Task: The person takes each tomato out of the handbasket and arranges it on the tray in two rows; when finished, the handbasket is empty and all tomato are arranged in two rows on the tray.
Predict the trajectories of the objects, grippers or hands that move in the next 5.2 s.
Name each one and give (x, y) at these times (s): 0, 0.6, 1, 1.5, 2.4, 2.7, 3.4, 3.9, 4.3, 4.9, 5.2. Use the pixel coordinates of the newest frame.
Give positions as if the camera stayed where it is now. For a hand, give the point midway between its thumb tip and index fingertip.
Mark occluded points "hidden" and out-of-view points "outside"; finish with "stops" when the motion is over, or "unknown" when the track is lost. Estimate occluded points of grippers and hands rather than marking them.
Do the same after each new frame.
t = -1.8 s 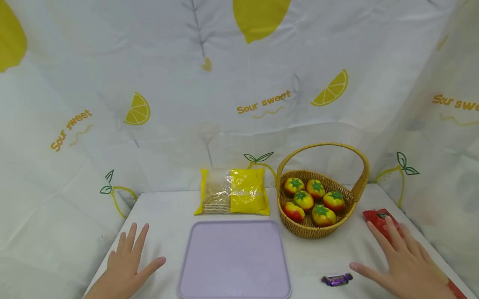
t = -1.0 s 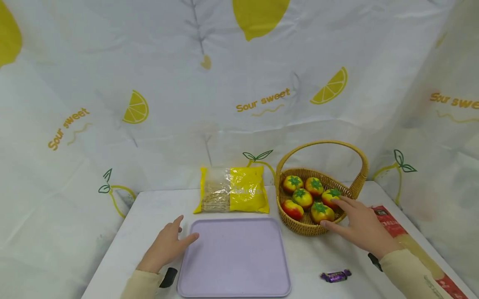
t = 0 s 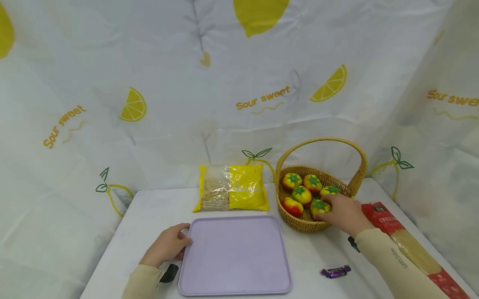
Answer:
yellow-red tomato: (320, 209) (320, 209) (319, 201) (288, 197) (211, 227) (206, 230) stops
right hand: (324, 209) (325, 209) (323, 202) (293, 199) (215, 228) (209, 232) (206, 234) (207, 233) (208, 232) (213, 226) (224, 219)

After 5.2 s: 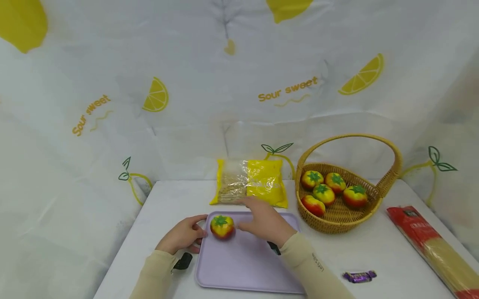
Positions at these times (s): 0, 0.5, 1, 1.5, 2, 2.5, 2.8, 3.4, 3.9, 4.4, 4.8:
yellow-red tomato: (355, 196) (355, 196) (356, 195) (352, 196) (352, 196) (353, 198) (347, 194) (299, 201) (262, 216) (253, 227) (253, 229)
right hand: (241, 215) (318, 200) (356, 194) (357, 195) (357, 196) (357, 198) (350, 195) (301, 202) (265, 219) (255, 228) (255, 230)

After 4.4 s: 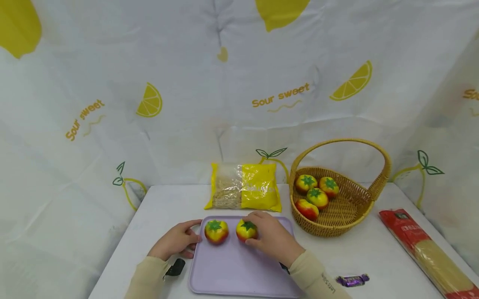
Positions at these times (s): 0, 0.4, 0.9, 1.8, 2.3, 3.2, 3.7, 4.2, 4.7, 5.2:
yellow-red tomato: (307, 209) (307, 209) (307, 209) (307, 209) (307, 209) (307, 206) (306, 206) (307, 207) (308, 201) (296, 205)
right hand: (249, 232) (250, 234) (250, 234) (250, 231) (282, 214) (310, 207) (309, 209) (309, 209) (312, 204) (299, 209)

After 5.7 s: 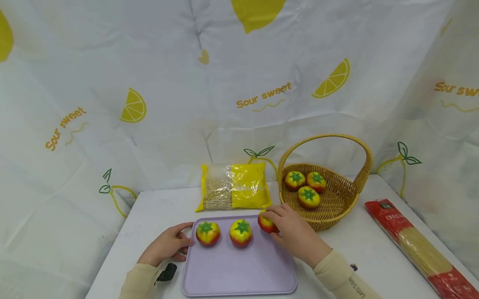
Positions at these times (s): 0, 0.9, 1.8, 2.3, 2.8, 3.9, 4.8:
yellow-red tomato: (308, 197) (308, 197) (308, 197) (308, 197) (309, 197) (306, 196) (279, 201)
right hand: (272, 226) (268, 234) (273, 224) (310, 199) (312, 198) (311, 196) (286, 200)

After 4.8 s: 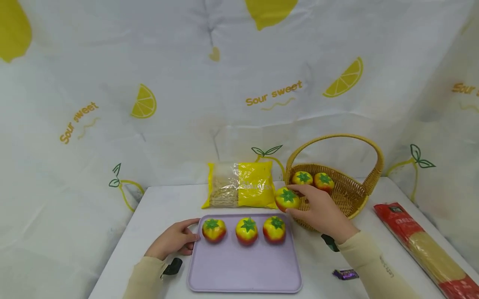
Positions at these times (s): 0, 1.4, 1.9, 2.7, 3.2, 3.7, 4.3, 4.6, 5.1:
yellow-red tomato: (287, 199) (210, 260) stops
right hand: (293, 200) (211, 262) (210, 264) (210, 264) (212, 260) (215, 258) (242, 238) (290, 209) (325, 178)

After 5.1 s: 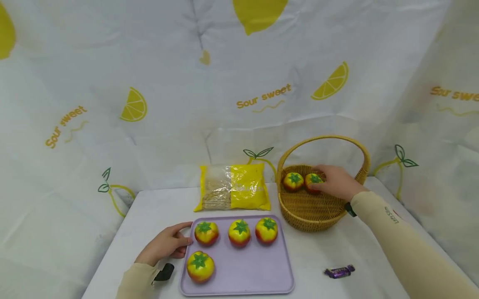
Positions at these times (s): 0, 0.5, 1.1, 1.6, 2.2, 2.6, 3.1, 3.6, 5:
yellow-red tomato: (314, 183) (314, 182) (313, 183) (318, 184) (290, 202) (254, 230) (239, 258) (238, 263) (236, 262)
right hand: (315, 178) (318, 180) (318, 181) (323, 182) (294, 202) (257, 232) (240, 261) (239, 268) (238, 266)

